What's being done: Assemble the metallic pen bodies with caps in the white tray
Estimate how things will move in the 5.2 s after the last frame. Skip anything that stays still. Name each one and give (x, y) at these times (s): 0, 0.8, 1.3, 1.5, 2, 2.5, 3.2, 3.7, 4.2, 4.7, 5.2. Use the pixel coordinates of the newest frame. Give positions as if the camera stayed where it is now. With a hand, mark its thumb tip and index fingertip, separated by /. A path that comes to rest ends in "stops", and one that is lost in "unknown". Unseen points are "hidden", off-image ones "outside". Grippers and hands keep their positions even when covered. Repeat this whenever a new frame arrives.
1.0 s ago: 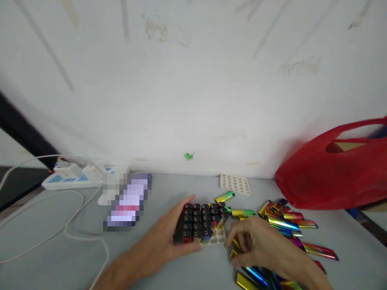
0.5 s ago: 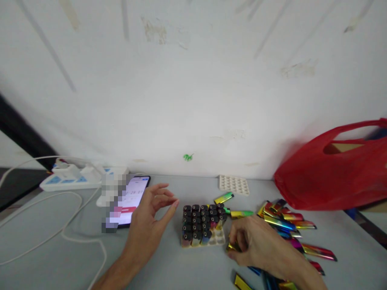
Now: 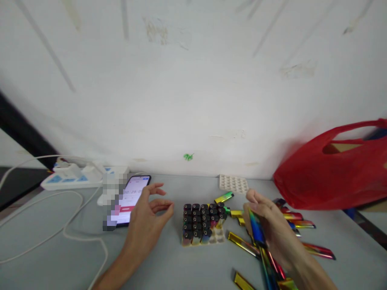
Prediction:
blue and gold metallic lighter: (254, 226) (258, 202) (249, 206) (248, 211) (244, 211) (247, 214) (246, 216) (247, 217) (248, 219) (246, 212) (237, 216)
left hand: (173, 201)/(162, 186) (175, 202)/(166, 182) (173, 196)/(173, 193) (173, 196)/(167, 215) (178, 207)/(164, 220) (181, 214)/(161, 231) (173, 204)/(155, 219) (177, 207)/(159, 223) (176, 205)/(157, 221) (178, 206)/(158, 221) (179, 208)/(160, 225)
right hand: (244, 202)/(251, 205) (253, 198)/(250, 197) (245, 200)/(240, 208) (245, 194)/(247, 224) (244, 195)/(236, 218) (244, 196)/(245, 228) (238, 203)/(247, 229) (241, 197)/(250, 231) (239, 204)/(250, 230) (242, 195)/(244, 225) (226, 220)/(223, 214)

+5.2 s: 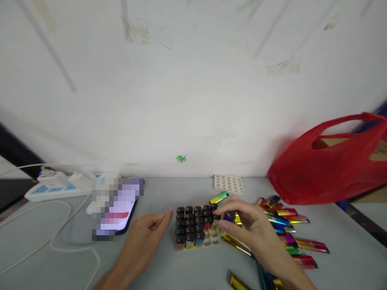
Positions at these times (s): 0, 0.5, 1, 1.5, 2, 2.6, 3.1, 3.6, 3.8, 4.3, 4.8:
blue and gold metallic lighter: (229, 217) (212, 231) (210, 230) (209, 229) stops
silver and gold metallic lighter: (236, 245) (236, 245) (236, 245) (236, 245) (236, 245) (230, 244) (227, 204) (230, 201) (231, 206) (236, 212) (237, 213)
left hand: (172, 211)/(153, 230) (174, 215)/(155, 235) (174, 216)/(154, 236) (174, 216)/(156, 237) (173, 214)/(155, 233) (173, 214)/(156, 233) (174, 214)/(157, 233) (175, 214)/(157, 234) (175, 214)/(157, 235) (175, 213)/(156, 233) (171, 216)/(168, 216)
right hand: (218, 221)/(216, 216) (206, 243)/(209, 231) (209, 240)/(212, 231) (208, 241)/(206, 229) (232, 229)/(237, 235) (228, 247)/(231, 244) (236, 199)/(231, 204) (236, 204)/(234, 201) (243, 195)/(245, 221) (239, 195)/(246, 229) (237, 195)/(245, 229)

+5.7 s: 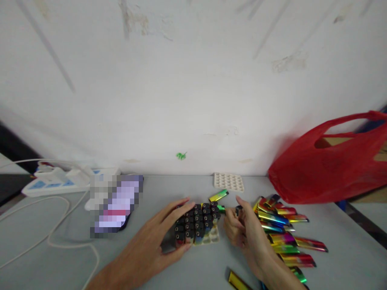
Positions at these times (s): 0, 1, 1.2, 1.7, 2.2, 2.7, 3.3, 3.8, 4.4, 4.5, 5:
silver and gold metallic lighter: (239, 213) (237, 213) (236, 213) (221, 223) (212, 236) (212, 236) stops
green and gold metallic lighter: hidden hidden hidden hidden hidden hidden hidden (250, 229) (248, 227) (240, 229) (239, 195)
left hand: (181, 238)/(193, 205) (181, 238)/(193, 205) (181, 239)/(193, 205) (176, 263)/(201, 220) (177, 254)/(200, 223) (177, 252)/(200, 223) (177, 254)/(201, 223) (180, 250)/(201, 222) (180, 247)/(201, 222) stops
right hand: (233, 196)/(241, 228) (230, 203)/(239, 227) (231, 201)/(237, 227) (217, 227)/(212, 221) (211, 245)/(206, 234) (208, 244)/(204, 236) (225, 211)/(220, 213) (242, 209)/(246, 218) (248, 229)/(241, 224) (239, 230)/(236, 227) (241, 196)/(236, 193)

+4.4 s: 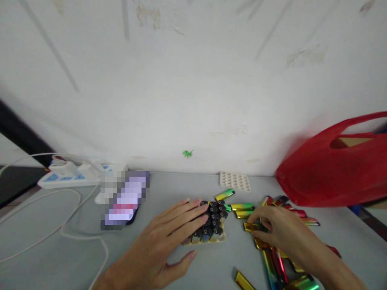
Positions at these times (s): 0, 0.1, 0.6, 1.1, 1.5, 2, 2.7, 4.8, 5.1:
green and gold metallic lighter: (255, 227) (247, 229) (247, 194) (245, 213) (242, 220) (237, 217) (242, 222) hidden (227, 220)
right hand: (255, 230)/(248, 224) (246, 230)/(242, 226) (249, 195)/(243, 193) (245, 200)/(235, 206) (239, 201)/(229, 222) (238, 201)/(233, 225) (239, 200)/(242, 238) unknown

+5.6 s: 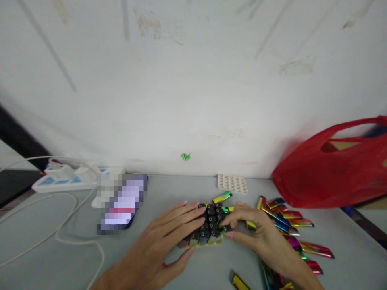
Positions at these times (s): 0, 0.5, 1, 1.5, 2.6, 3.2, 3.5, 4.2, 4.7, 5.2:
blue and gold metallic lighter: hidden (257, 223) (249, 210) (242, 209) (242, 218) (241, 218) (240, 218) (243, 216) (238, 220) (225, 232)
left hand: (185, 241)/(205, 221) (185, 241)/(205, 221) (185, 240)/(206, 221) (186, 242)/(207, 221) (181, 245)/(190, 205) (182, 245)/(191, 205) (181, 250)/(195, 210) stops
right hand: (224, 233)/(220, 225) (254, 220)/(256, 220) (248, 198)/(255, 206) (239, 205)/(236, 203) (240, 203)/(244, 233) (238, 206)/(244, 232) (240, 206)/(243, 231) (242, 208)/(247, 229) (237, 204)/(230, 219) (228, 237)/(222, 228)

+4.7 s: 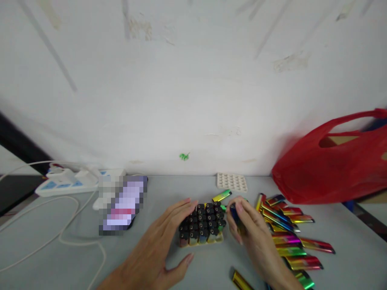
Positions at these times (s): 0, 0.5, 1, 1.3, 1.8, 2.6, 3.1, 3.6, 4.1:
white tray filled with lighters: (201, 223) (201, 224) (201, 224) (201, 224) (200, 225) (202, 224) (184, 217) (197, 186) (202, 175)
blue and gold metallic lighter: (237, 218) (225, 231) (223, 233) (223, 233) (223, 247) (222, 233) (203, 228) (212, 188) (214, 179)
green and gold metallic lighter: (222, 196) (222, 196) (222, 196) (222, 196) (222, 196) (222, 196) (226, 202) (223, 223) (223, 223)
green and gold metallic lighter: (223, 208) (223, 208) (223, 208) (223, 208) (223, 208) (223, 208) (215, 213) (225, 241) (225, 241)
left hand: (182, 247)/(195, 209) (182, 247)/(195, 209) (182, 249)/(195, 210) (182, 248)/(195, 210) (185, 245)/(190, 201) (185, 244)/(185, 195) (171, 234)/(171, 182) (191, 198)/(181, 171) (199, 186)/(188, 168)
right hand: (235, 203)/(229, 217) (227, 235)/(221, 226) (225, 231)/(219, 225) (226, 229)/(218, 222) (225, 239)/(218, 232) (235, 208)/(225, 197) (225, 228)/(212, 209) (240, 200)/(233, 194) (240, 191)/(241, 193)

